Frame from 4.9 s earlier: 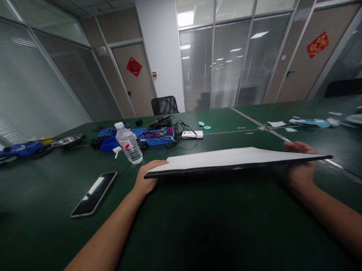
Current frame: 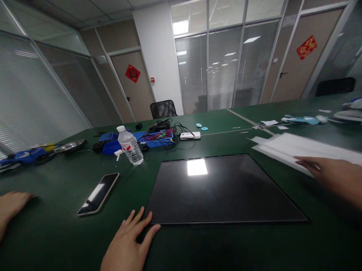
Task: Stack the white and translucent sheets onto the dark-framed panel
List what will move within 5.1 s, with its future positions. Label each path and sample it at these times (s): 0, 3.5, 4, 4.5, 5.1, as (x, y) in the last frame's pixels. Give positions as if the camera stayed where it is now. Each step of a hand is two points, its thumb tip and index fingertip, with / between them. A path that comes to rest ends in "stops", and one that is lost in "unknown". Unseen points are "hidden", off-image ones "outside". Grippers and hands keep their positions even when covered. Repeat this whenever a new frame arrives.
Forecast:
translucent grey sheet: (311, 154) (202, 188) (202, 188) hidden hidden
translucent frosted sheet: hidden hidden (250, 178) (222, 190) (210, 192)

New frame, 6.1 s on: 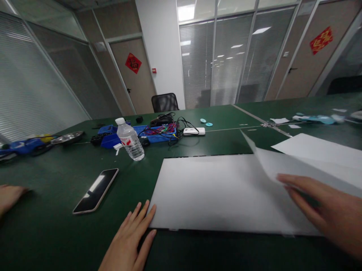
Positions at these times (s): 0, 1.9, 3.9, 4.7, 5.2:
translucent frosted sheet: (303, 181) (220, 192) (194, 198) hidden hidden
opaque white sheet: (325, 153) (325, 153) (272, 182) (221, 185) (219, 186)
left hand: (150, 231)/(156, 207) (149, 232)/(152, 212) (143, 228)/(149, 217) (141, 228)/(145, 216) (143, 229)/(145, 217)
right hand: (293, 193)/(283, 179) (293, 244)/(277, 219) (276, 212)/(255, 199) (238, 214)/(221, 208) (239, 222)/(220, 207)

